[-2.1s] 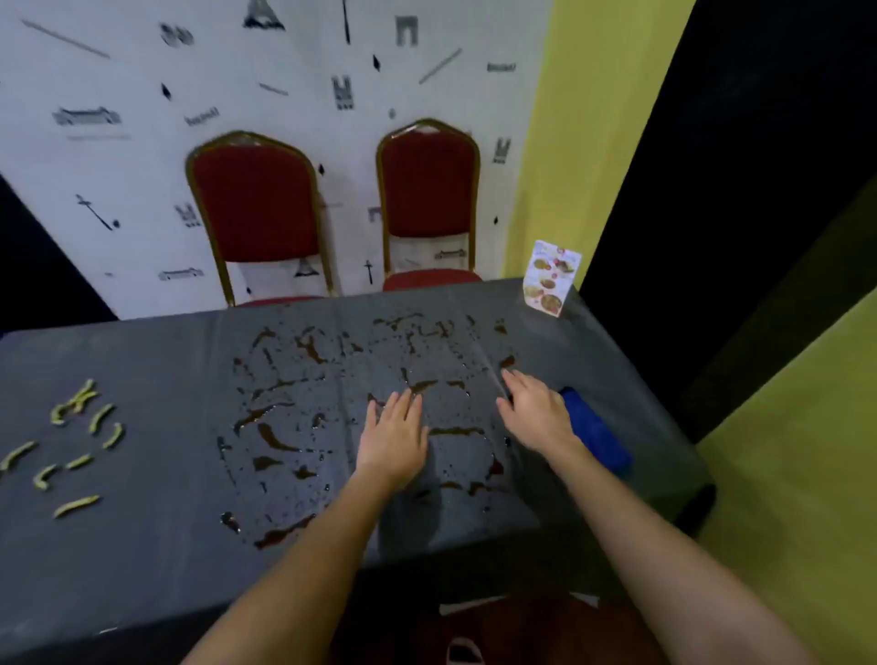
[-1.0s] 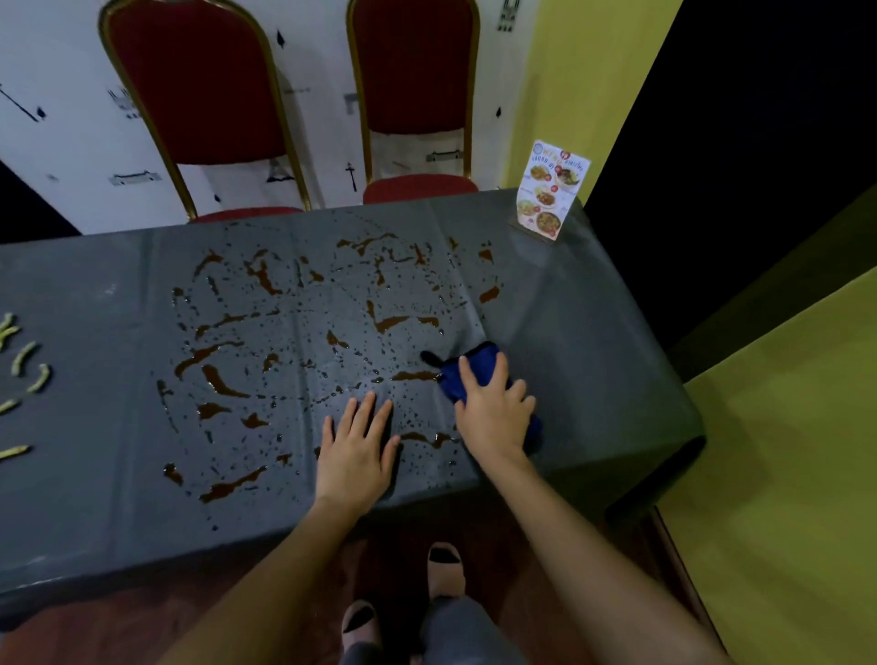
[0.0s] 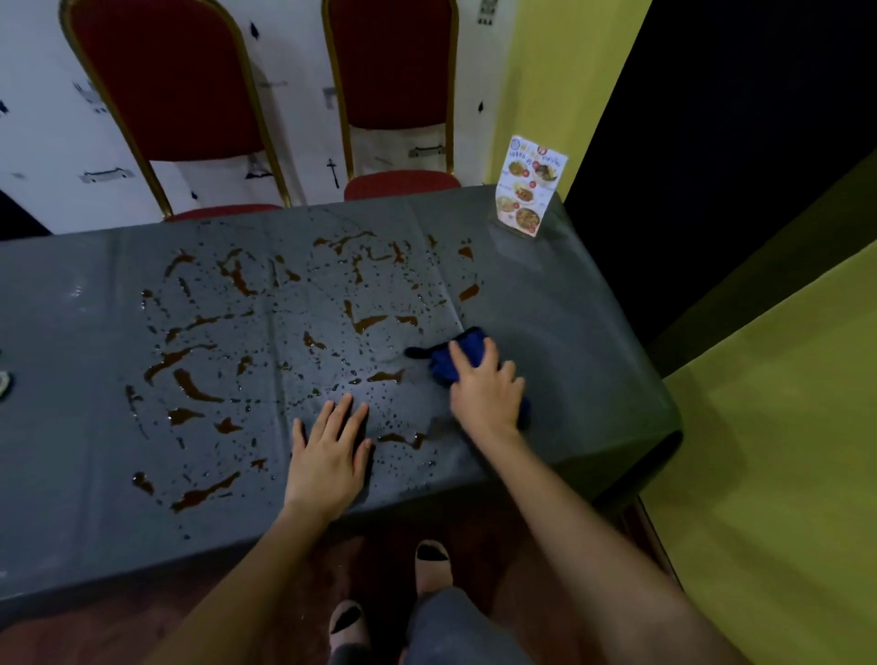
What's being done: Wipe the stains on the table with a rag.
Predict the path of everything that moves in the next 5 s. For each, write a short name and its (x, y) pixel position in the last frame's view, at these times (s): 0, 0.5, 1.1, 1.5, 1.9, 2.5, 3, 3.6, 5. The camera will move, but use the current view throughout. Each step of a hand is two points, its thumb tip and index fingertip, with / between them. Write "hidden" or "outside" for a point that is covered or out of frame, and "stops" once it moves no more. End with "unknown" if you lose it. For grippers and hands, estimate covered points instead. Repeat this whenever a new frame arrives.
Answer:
blue rag: (474, 373) (463, 359) (533, 354) (385, 408) (518, 390) (391, 438) (464, 416) (437, 390) (335, 412)
left hand: (367, 437)/(360, 406) (364, 436)/(357, 411) (315, 429)/(302, 392) (307, 436)/(294, 403) (312, 430)/(299, 390) (300, 439)/(293, 400) (289, 457)/(291, 414) (246, 467)/(254, 421) (257, 470)/(250, 425)
right hand: (454, 381)/(459, 337) (439, 365)/(457, 326) (513, 357)/(531, 326) (369, 422)/(376, 375) (505, 392)/(522, 354) (389, 457)/(387, 405) (451, 409)/(482, 377) (428, 389)/(449, 352) (334, 422)/(330, 372)

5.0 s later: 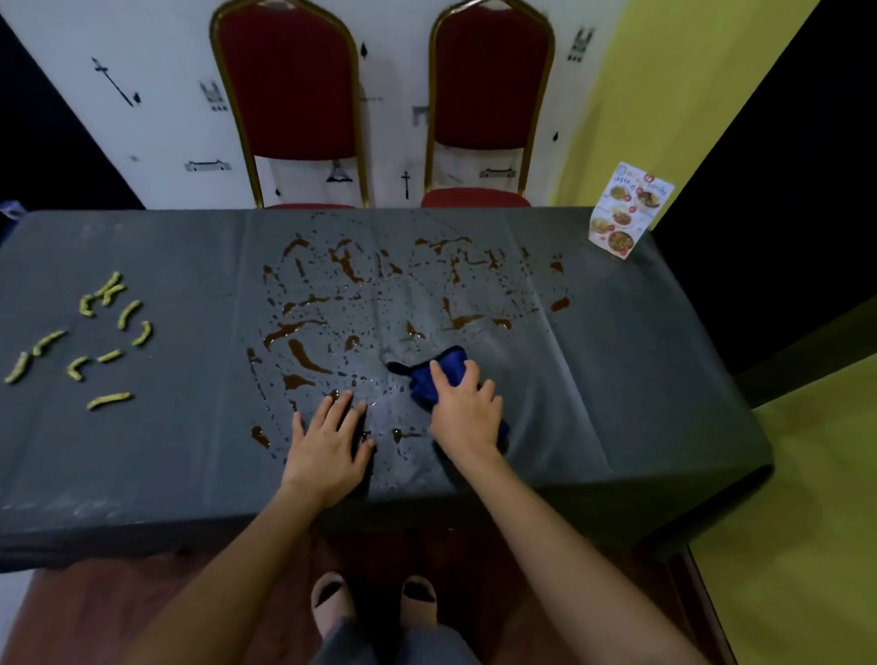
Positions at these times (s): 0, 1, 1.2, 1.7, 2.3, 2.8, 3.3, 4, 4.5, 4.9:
blue rag: (454, 391) (498, 400) (525, 400) (434, 409) (384, 413) (468, 433) (331, 440) (326, 413) (431, 398) (313, 392)
left hand: (372, 436)/(361, 394) (322, 430)/(320, 386) (259, 418)/(252, 384) (229, 435)/(228, 412) (221, 440)/(224, 413) (232, 434)/(228, 391) (224, 439)/(218, 394) (186, 450)/(192, 410) (197, 448)/(199, 408) (192, 452)/(192, 413)
right hand: (439, 403)/(440, 356) (483, 409)/(493, 366) (503, 397)/(531, 367) (418, 418)/(430, 373) (362, 415)/(388, 374) (448, 431)/(479, 399) (317, 455)/(330, 404) (304, 422)/(329, 373) (413, 401)/(437, 365) (291, 399)/(316, 355)

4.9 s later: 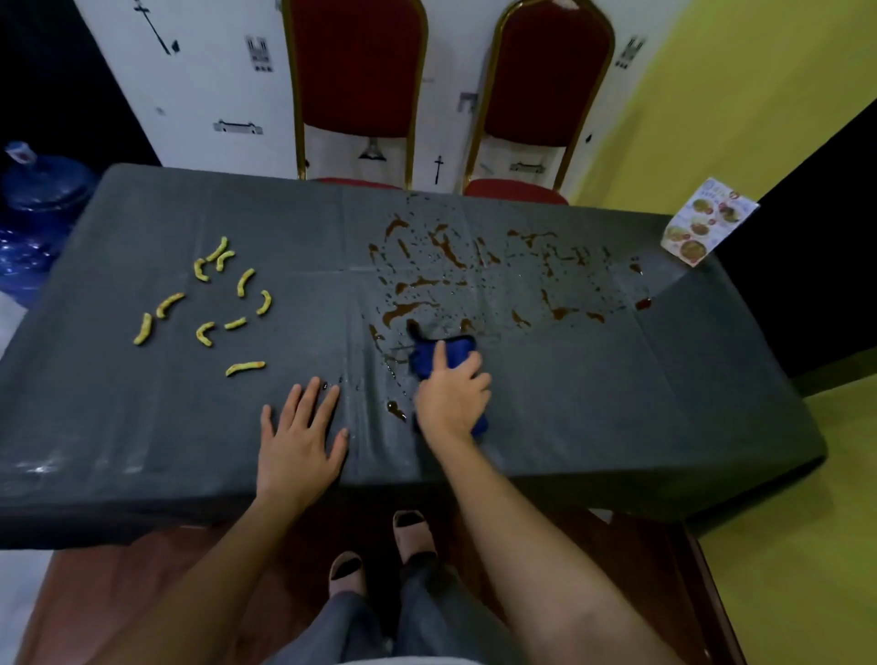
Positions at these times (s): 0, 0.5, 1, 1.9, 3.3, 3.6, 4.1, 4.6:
blue rag: (447, 376) (543, 382) (387, 389) (369, 396) (382, 358) (381, 366) (392, 336) (386, 318)
left hand: (345, 427)/(330, 389) (350, 421)/(337, 384) (314, 434)/(291, 400) (274, 454)/(256, 421) (292, 471)/(279, 440) (336, 441)/(322, 418) (372, 397)/(349, 380) (376, 399)/(352, 383)
right hand: (427, 381)/(450, 340) (526, 382)/(548, 353) (370, 400)/(380, 352) (366, 419)/(334, 380) (370, 368)/(367, 329) (376, 379)/(357, 339) (384, 345)/(369, 307) (380, 330)/(365, 293)

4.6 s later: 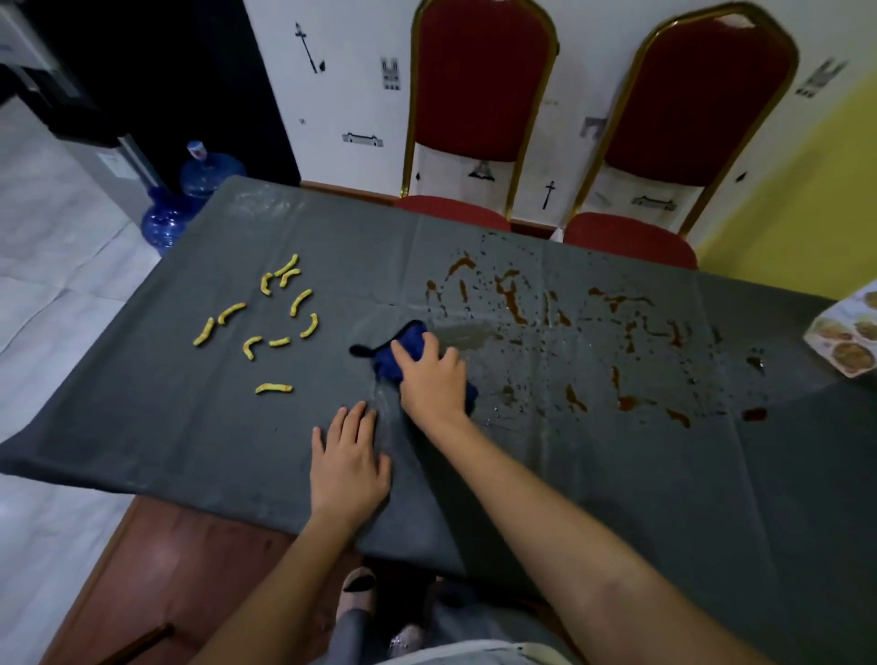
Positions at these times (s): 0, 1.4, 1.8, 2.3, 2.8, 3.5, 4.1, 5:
blue rag: (418, 365) (527, 376) (579, 378) (559, 408) (686, 385) (719, 402) (701, 409) (771, 364)
left hand: (382, 453)/(368, 425) (452, 427)/(440, 403) (481, 430)/(473, 417) (499, 442)/(490, 414) (517, 444)/(504, 419) (571, 462)/(558, 407) (603, 436)/(595, 388) (661, 413)/(647, 374)
right hand: (409, 376)/(403, 335) (512, 387)/(523, 346) (567, 385)/(576, 345) (543, 416)/(557, 373) (666, 388)/(689, 356) (698, 401)/(723, 374) (681, 412)/(704, 380) (752, 363)/(773, 337)

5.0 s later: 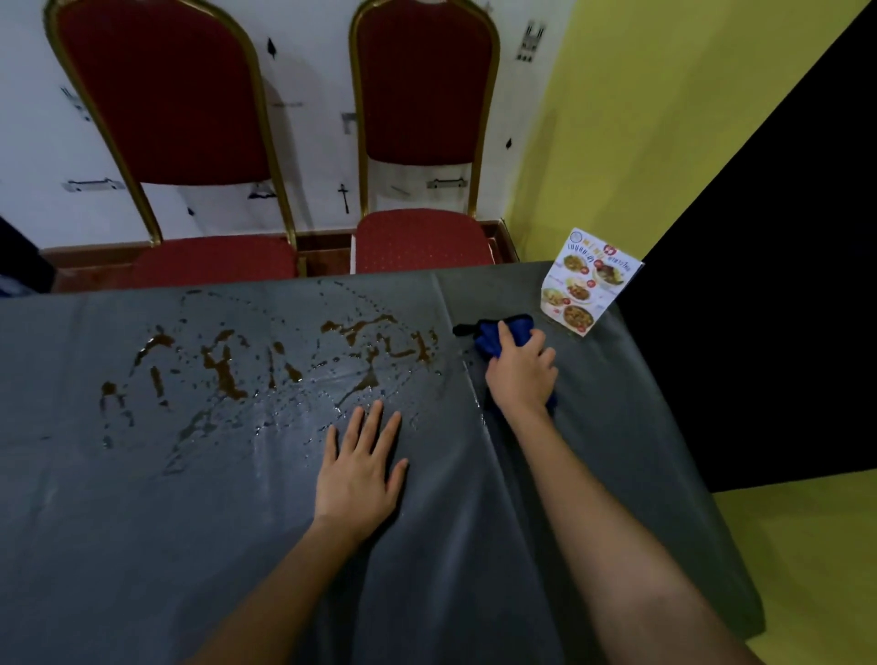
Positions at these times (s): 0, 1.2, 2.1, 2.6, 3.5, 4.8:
blue rag: (511, 352) (498, 380) (492, 292) (417, 285) (404, 288) (366, 320)
left hand: (406, 454)/(392, 410) (408, 457)/(395, 410) (413, 456)/(395, 413) (408, 460)/(391, 416) (325, 453)/(305, 414) (288, 475)/(275, 424)
right hand: (494, 357)/(507, 323) (485, 389)/(488, 347) (483, 297)/(491, 272) (413, 290)/(408, 262) (400, 294)/(397, 268) (359, 325)/(366, 296)

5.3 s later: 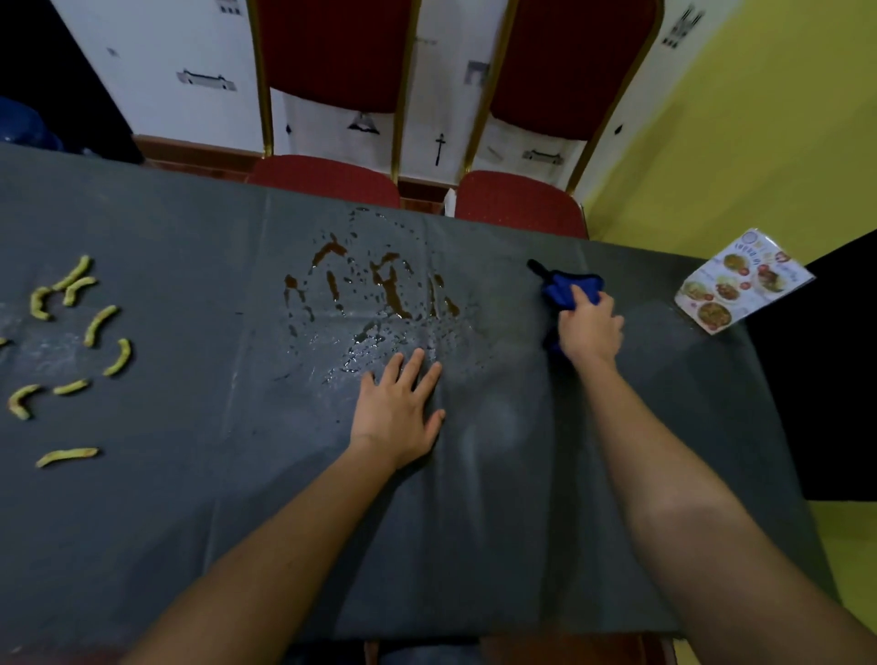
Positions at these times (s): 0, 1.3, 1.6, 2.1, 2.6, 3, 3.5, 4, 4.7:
blue rag: (574, 304) (476, 344) (564, 328) (423, 299) (477, 263) (464, 253) (483, 222) (369, 218) (283, 232)
left hand: (446, 406)/(438, 354) (371, 389)/(365, 350) (292, 369)/(272, 331) (282, 376)/(262, 342) (275, 345)/(251, 306) (278, 351)/(251, 317) (281, 339)/(255, 305) (282, 346)/(255, 310) (257, 375)/(227, 336)
right hand: (568, 314)/(579, 289) (469, 358)/(473, 319) (551, 328)/(566, 308) (417, 304)/(425, 277) (464, 263)/(480, 251) (458, 261)/(463, 231) (476, 227)/(487, 206) (365, 226)/(357, 194) (280, 246)/(279, 210)

